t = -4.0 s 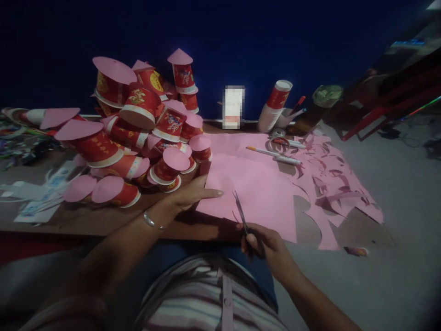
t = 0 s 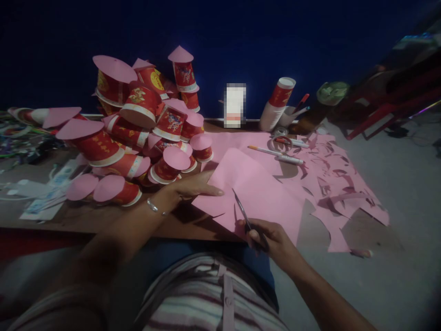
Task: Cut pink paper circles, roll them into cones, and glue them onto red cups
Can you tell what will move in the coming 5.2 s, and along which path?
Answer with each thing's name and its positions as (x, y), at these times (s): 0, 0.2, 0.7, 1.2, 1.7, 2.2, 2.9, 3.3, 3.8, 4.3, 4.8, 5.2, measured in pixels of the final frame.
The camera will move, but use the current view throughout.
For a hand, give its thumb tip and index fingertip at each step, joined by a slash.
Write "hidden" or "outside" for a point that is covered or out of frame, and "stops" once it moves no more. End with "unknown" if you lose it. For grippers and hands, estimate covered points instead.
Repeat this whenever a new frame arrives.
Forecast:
black-handled scissors: (247, 221) (248, 220) (248, 219) (248, 218) (248, 218) (248, 217) (249, 206) (248, 207) (246, 204) stops
pink paper sheet: (253, 198) (254, 198) (253, 199) (253, 199) (253, 202) (253, 204) (258, 203) (255, 205) (254, 206) (254, 207) stops
left hand: (225, 196)/(235, 181) (227, 196)/(237, 180) (227, 196)/(236, 178) (227, 197)/(237, 181) (227, 196)/(235, 183) (226, 198)/(235, 186) (232, 191)/(231, 175) (231, 178)/(227, 171) stops
right hand: (248, 230)/(237, 227) (248, 231)/(241, 233) (247, 228)/(246, 235) (248, 227)/(245, 233) (250, 229)/(241, 231) (247, 227)/(245, 234) (247, 213)/(239, 210) (245, 217)/(238, 211) (242, 212)/(236, 207) (244, 214)/(236, 208) (245, 212)/(239, 210) (245, 211)/(242, 214)

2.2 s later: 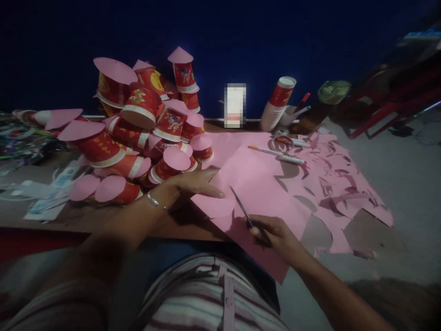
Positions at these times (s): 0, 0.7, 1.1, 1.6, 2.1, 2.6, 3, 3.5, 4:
black-handled scissors: (248, 218) (249, 206) (248, 207) (246, 205) (247, 205) (247, 204) (248, 203) (248, 197) (249, 197)
pink paper sheet: (254, 204) (258, 204) (256, 205) (254, 206) (254, 208) (253, 210) (252, 210) (249, 212) (248, 213)
left hand: (226, 198)/(235, 187) (232, 192)/(231, 175) (231, 179)/(227, 171) (229, 178)/(227, 170) (230, 178)/(227, 170) (230, 179)/(228, 171) (229, 178)/(227, 171) (230, 176)/(227, 168) (230, 175)/(227, 166)
right hand: (247, 228)/(246, 235) (247, 213)/(239, 210) (245, 218)/(238, 211) (242, 213)/(237, 207) (244, 214)/(236, 209) (245, 213)/(239, 210) (245, 211)/(242, 214) (246, 207)/(241, 208) (247, 205)/(240, 203)

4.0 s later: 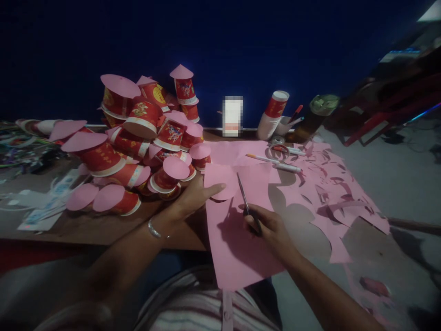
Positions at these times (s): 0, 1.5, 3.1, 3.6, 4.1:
black-handled scissors: (247, 206) (247, 198) (245, 195) stops
left hand: (228, 183)/(225, 175) (229, 183)/(225, 173) (225, 172)/(222, 167) stops
right hand: (244, 214)/(238, 211) (244, 206)/(243, 210) (242, 203)/(238, 206) stops

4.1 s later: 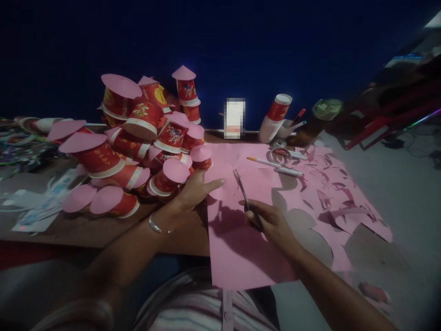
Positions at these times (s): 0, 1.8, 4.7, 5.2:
black-handled scissors: (246, 200) (256, 232) (247, 180) (247, 180)
pink paper sheet: (248, 225) (251, 220) (247, 208) (247, 208)
pink paper circle: (222, 182) (223, 179) hidden (230, 165)
right hand: (243, 210)/(237, 209) (267, 232)/(249, 220) (243, 187)/(241, 189) (243, 187)/(243, 192)

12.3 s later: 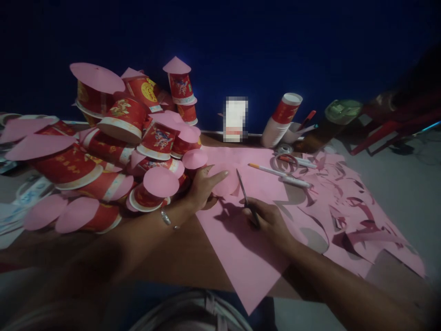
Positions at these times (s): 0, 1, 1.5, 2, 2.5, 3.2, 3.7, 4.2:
black-handled scissors: (246, 199) (258, 189) (231, 185) (250, 177) (225, 185) (301, 184) (253, 185) (297, 168)
pink paper circle: (225, 179) (225, 181) (211, 216) (213, 216) (214, 217) (212, 211) (228, 196) (224, 191)
left hand: (230, 169)/(222, 172) (227, 170)/(221, 167) (217, 214)/(219, 201) (219, 217)/(215, 202) (217, 217)/(215, 205) (218, 210)/(218, 195) (236, 193)/(231, 183) (228, 190)/(224, 182)
right hand: (242, 208)/(241, 209) (250, 199)/(253, 187) (233, 194)/(233, 185) (259, 183)/(254, 175) (237, 192)/(228, 185) (289, 186)/(293, 175) (241, 198)/(247, 190) (303, 179)/(298, 168)

